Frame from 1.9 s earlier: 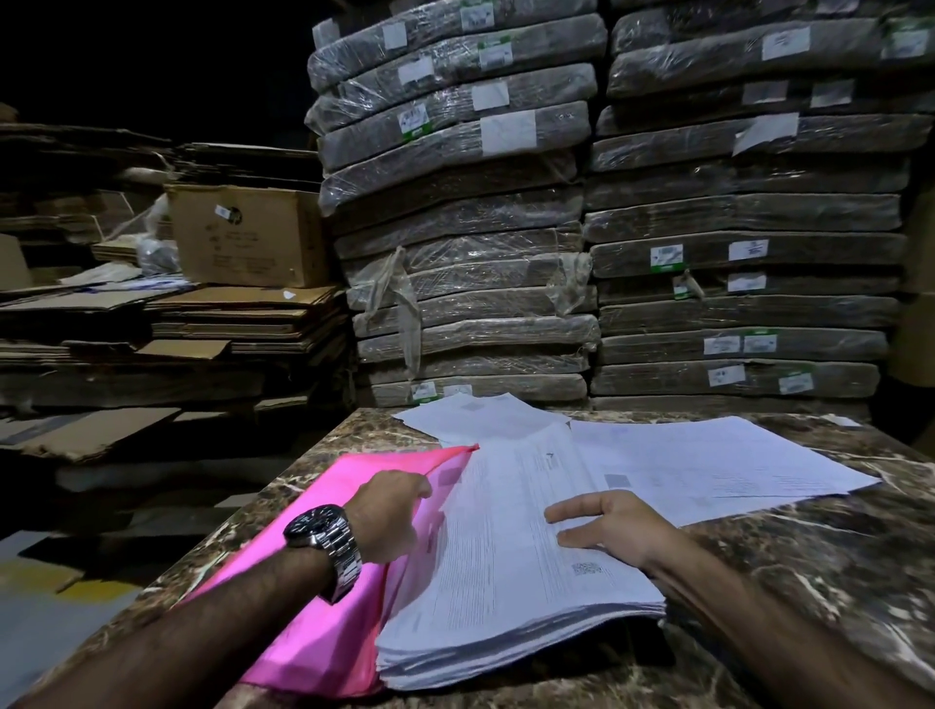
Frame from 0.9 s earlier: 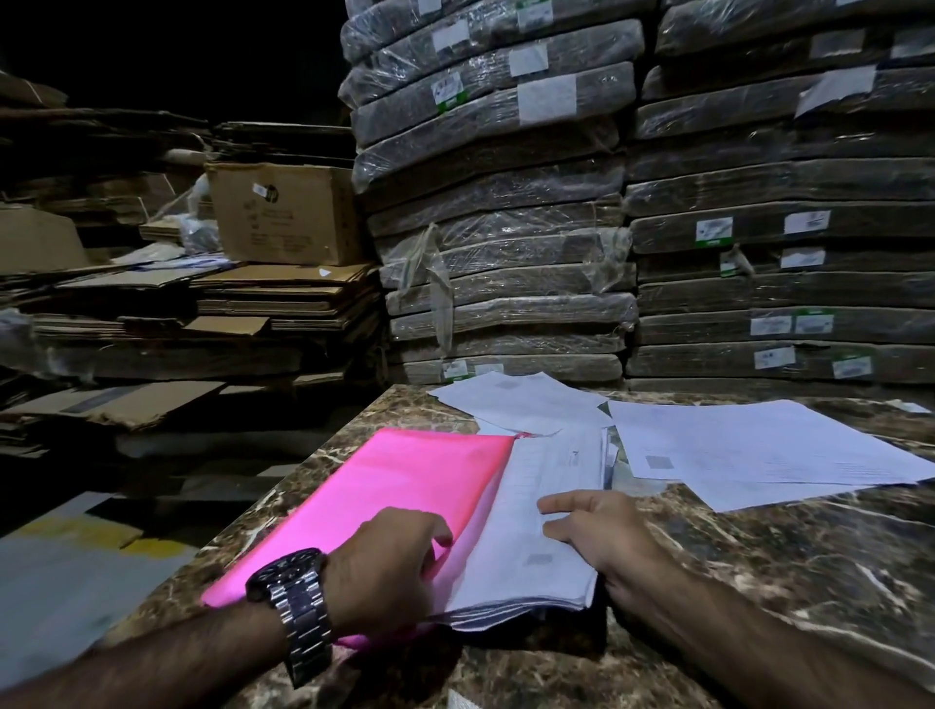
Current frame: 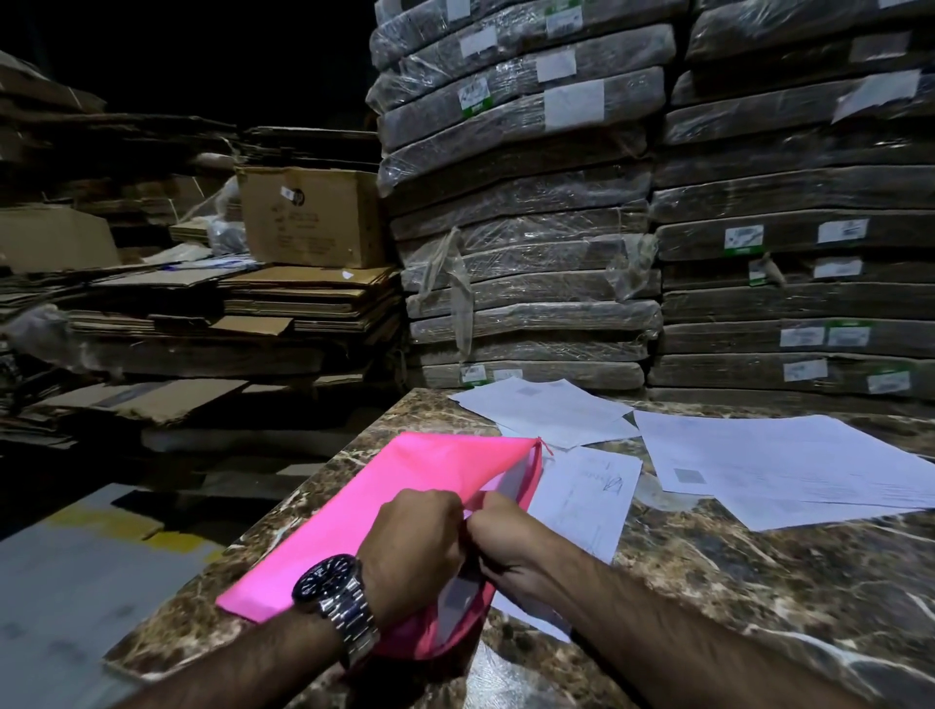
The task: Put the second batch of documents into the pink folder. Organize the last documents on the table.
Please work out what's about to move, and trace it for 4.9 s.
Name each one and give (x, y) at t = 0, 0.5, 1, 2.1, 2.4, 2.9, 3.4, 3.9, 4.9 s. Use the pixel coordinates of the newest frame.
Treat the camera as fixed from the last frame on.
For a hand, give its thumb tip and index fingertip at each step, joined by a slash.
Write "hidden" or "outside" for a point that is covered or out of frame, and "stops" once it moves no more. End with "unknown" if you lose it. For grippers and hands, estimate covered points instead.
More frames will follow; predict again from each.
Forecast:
signed printed sheets: (573, 519) (573, 519) (575, 531) (680, 580) (702, 628) (706, 670) (704, 616) stops
printed sheets with QR code: (774, 465) (774, 465) (774, 465) (774, 465) (774, 465) (774, 465) (774, 465) (796, 458) (784, 448)
left hand: (462, 513)/(447, 531) (481, 527)/(471, 507) (580, 538)/(536, 543) (609, 525)/(580, 525) (679, 582)/(647, 520) (712, 617)/(680, 548) (774, 502)/(740, 464) (795, 517)/(735, 493) (756, 456)/(725, 474)
right hand: (463, 535)/(443, 524) (527, 541)/(516, 537) (614, 501)/(615, 507) (764, 570)/(730, 537) (795, 623)/(754, 572) (806, 652)/(772, 601) (844, 479)/(858, 504) (813, 468)/(824, 485) (819, 449)/(811, 440)

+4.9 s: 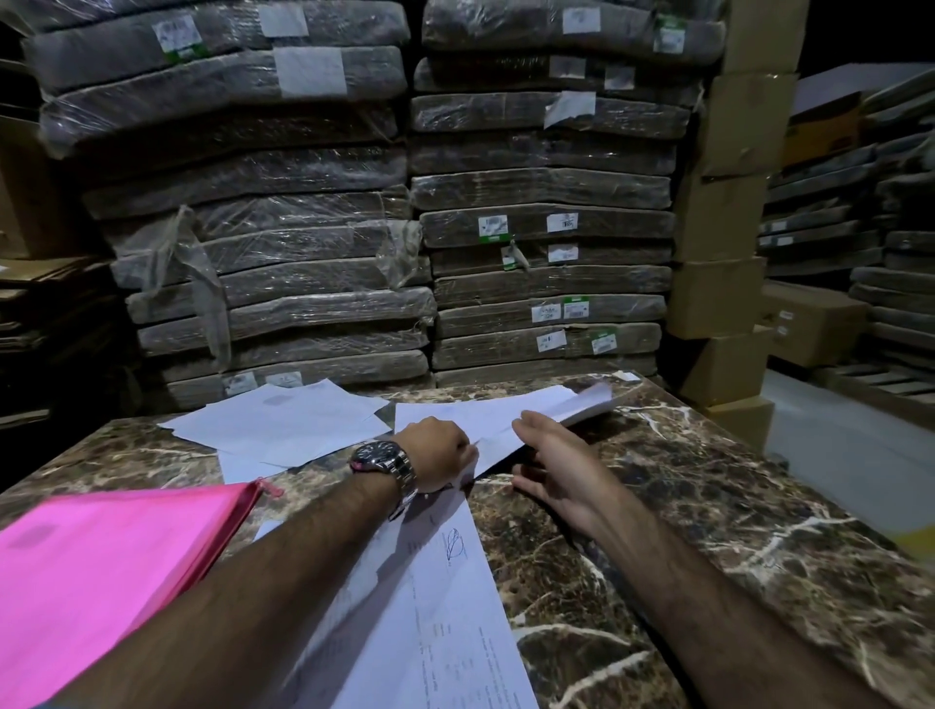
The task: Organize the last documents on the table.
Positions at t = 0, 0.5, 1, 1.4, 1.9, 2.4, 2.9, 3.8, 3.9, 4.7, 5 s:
printed sheets with QR code: (497, 424) (501, 434) (502, 431) (457, 452) (374, 567) (362, 654) (373, 683) (379, 679) (382, 678) (379, 708) (379, 708)
left hand: (474, 438)/(449, 461) (538, 466)/(510, 480) (429, 448)/(409, 467) (390, 450)/(385, 423) (262, 584)/(276, 550) (237, 652)/(224, 611) outside outside (278, 664)/(199, 659) (299, 455)/(279, 461) (296, 449)/(290, 453)
right hand: (514, 422)/(515, 413) (539, 452)/(547, 437) (568, 451)/(567, 423) (543, 452)/(536, 425) (467, 496)/(451, 498) (446, 578)/(445, 535) (456, 658)/(463, 598) (443, 580)/(479, 581) (443, 553)/(480, 556) (365, 491)/(368, 484) (364, 492)/(366, 480)

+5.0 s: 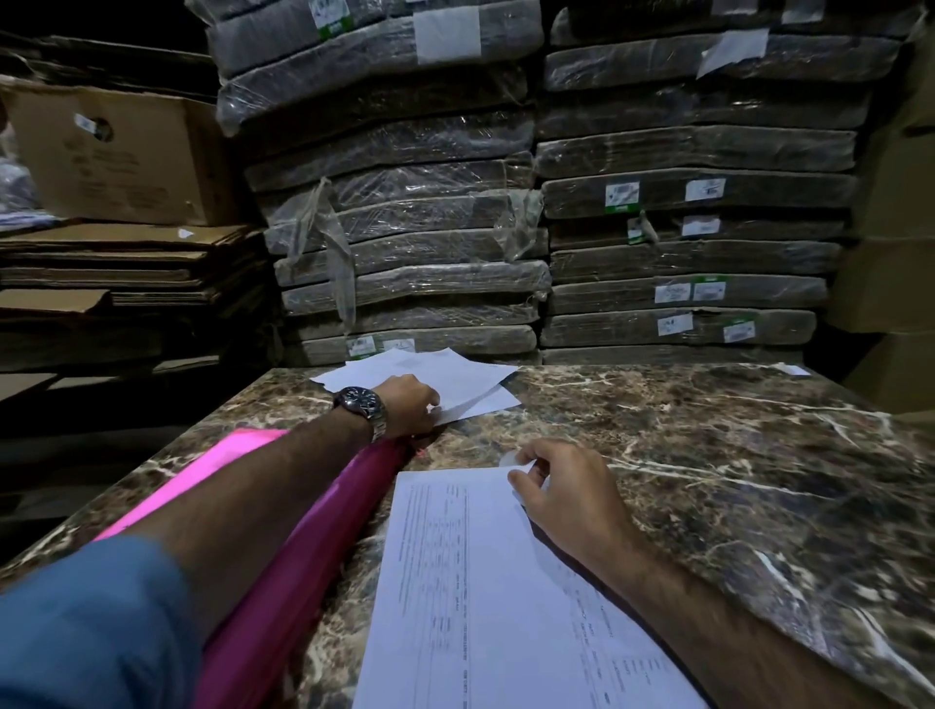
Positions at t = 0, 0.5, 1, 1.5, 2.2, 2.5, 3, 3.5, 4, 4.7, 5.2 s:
faintly printed white sheets: (427, 383) (419, 377) (491, 376) (504, 468) (500, 474) (514, 487) (530, 520) (537, 537) (543, 529) (539, 679) (517, 691)
left hand: (434, 411)/(426, 414) (422, 405)/(430, 394) (442, 370)/(453, 366) (410, 509)/(444, 488) (366, 437)/(400, 460) (403, 494)/(410, 504) (420, 555)/(456, 559) (424, 478)/(442, 543) (458, 552)/(462, 558) outside/(403, 656) (409, 695)/(337, 703)
right hand: (514, 462)/(513, 450) (523, 453)/(523, 446) (623, 394)/(597, 413) (576, 442)/(562, 443) (595, 479)/(586, 453) (607, 487)/(627, 468) (653, 534)/(655, 518) (661, 570)/(673, 594) (653, 564)/(659, 560) (662, 654)/(663, 605) (628, 650)/(678, 656)

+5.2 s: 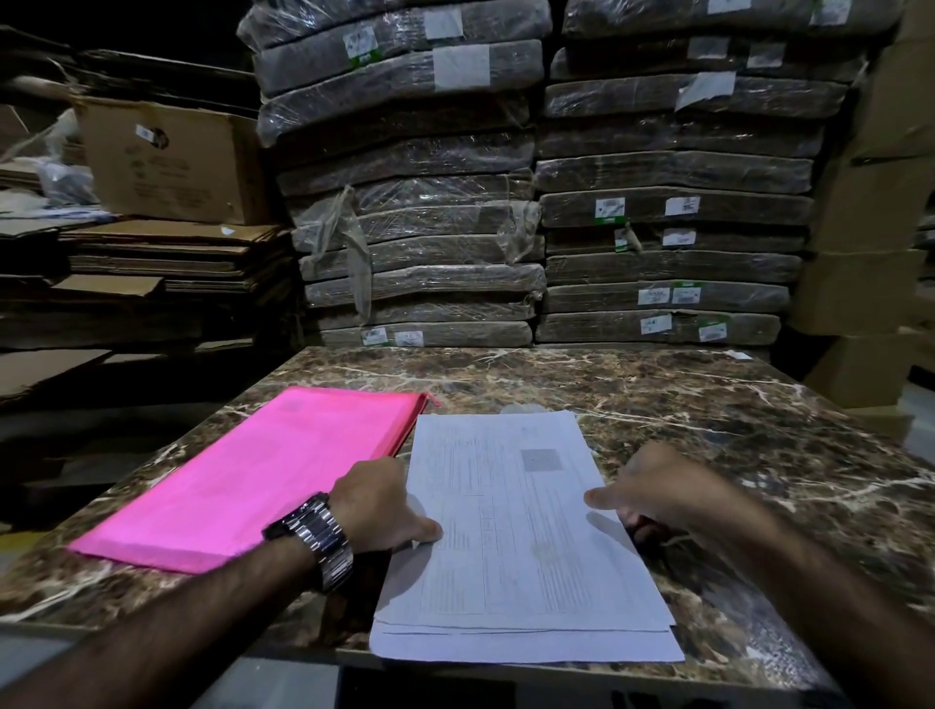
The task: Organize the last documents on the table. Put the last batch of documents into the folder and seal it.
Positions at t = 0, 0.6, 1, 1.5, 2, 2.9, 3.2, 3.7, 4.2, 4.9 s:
pink zip folder: (270, 475) (270, 475) (270, 475) (270, 475) (270, 475) (270, 475) (270, 475) (273, 478) (274, 476) (321, 456)
printed sheets with QR code: (523, 643) (520, 633) (524, 633) (544, 628) (552, 570) hidden hidden hidden hidden hidden
faintly printed white sheets: (511, 519) (514, 508) (514, 518) (527, 486) (536, 406) (528, 356) (515, 382) (518, 432) (521, 437) (523, 449)
left hand: (443, 525)/(402, 516) (450, 524)/(414, 513) (447, 527)/(412, 523) (472, 481)/(434, 453) (468, 410)/(476, 390) (469, 392)/(480, 370) (447, 379)/(443, 346) (392, 437)/(381, 421) (366, 442)/(371, 433) (392, 415)/(405, 397)
right hand: (581, 498)/(613, 504) (547, 463)/(552, 475) (570, 488)/(560, 473) (570, 468)/(559, 449) (586, 407)/(582, 386) (580, 400)/(576, 383) (556, 387)/(552, 370) (559, 435)/(553, 420) (561, 436)/(553, 421) (564, 447)/(551, 429)

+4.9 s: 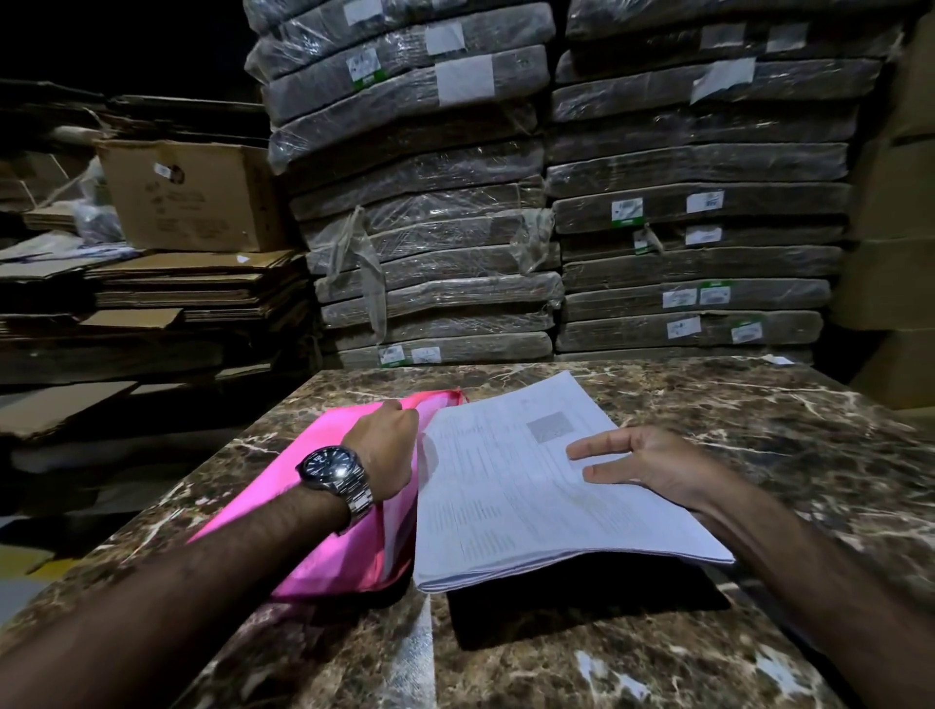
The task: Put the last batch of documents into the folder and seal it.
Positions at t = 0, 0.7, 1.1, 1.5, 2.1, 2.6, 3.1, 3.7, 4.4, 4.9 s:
pink zip folder: (324, 494) (359, 481) (345, 487) (348, 488) (354, 479) (368, 480) (407, 497) (405, 497) (396, 498) (394, 495)
faintly printed white sheets: (538, 482) (531, 485) (518, 493) (515, 495) (487, 484) (469, 508) hidden hidden hidden hidden
left hand: (397, 448)/(411, 426) (399, 504)/(416, 513) (383, 551)/(390, 545) (429, 532)/(442, 478) (438, 472)/(424, 488) (451, 456)/(433, 478) (486, 415)/(476, 423) (496, 422)/(508, 399) (498, 421)/(505, 405) (505, 428)/(496, 428)
right hand: (584, 479)/(569, 459) (576, 486)/(567, 468) (563, 496)/(554, 476) (538, 489)/(531, 469) (468, 477)/(459, 462) (447, 476)/(420, 457) (519, 407)/(517, 419) (515, 409)/(515, 416) (515, 440)/(526, 435) (509, 514)/(513, 516)

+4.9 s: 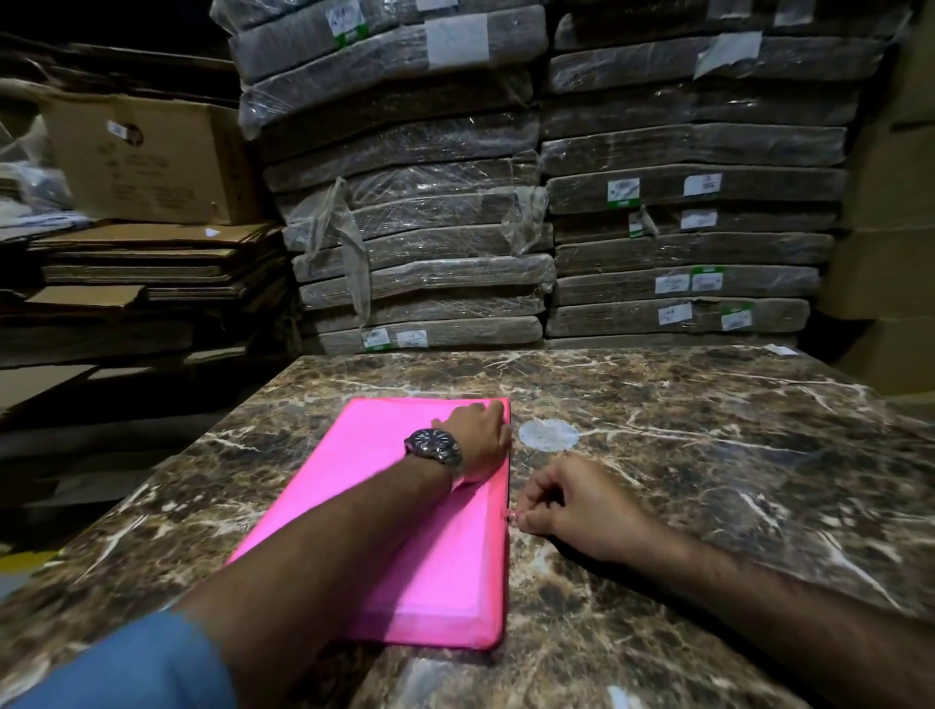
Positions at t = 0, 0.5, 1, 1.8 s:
left hand: (508, 423)/(497, 422) (503, 484)/(508, 451) (504, 484)/(507, 451) (505, 414)/(489, 399)
right hand: (518, 521)/(525, 525) (511, 542)/(517, 553) (508, 646)/(515, 649) (537, 406)/(529, 368)

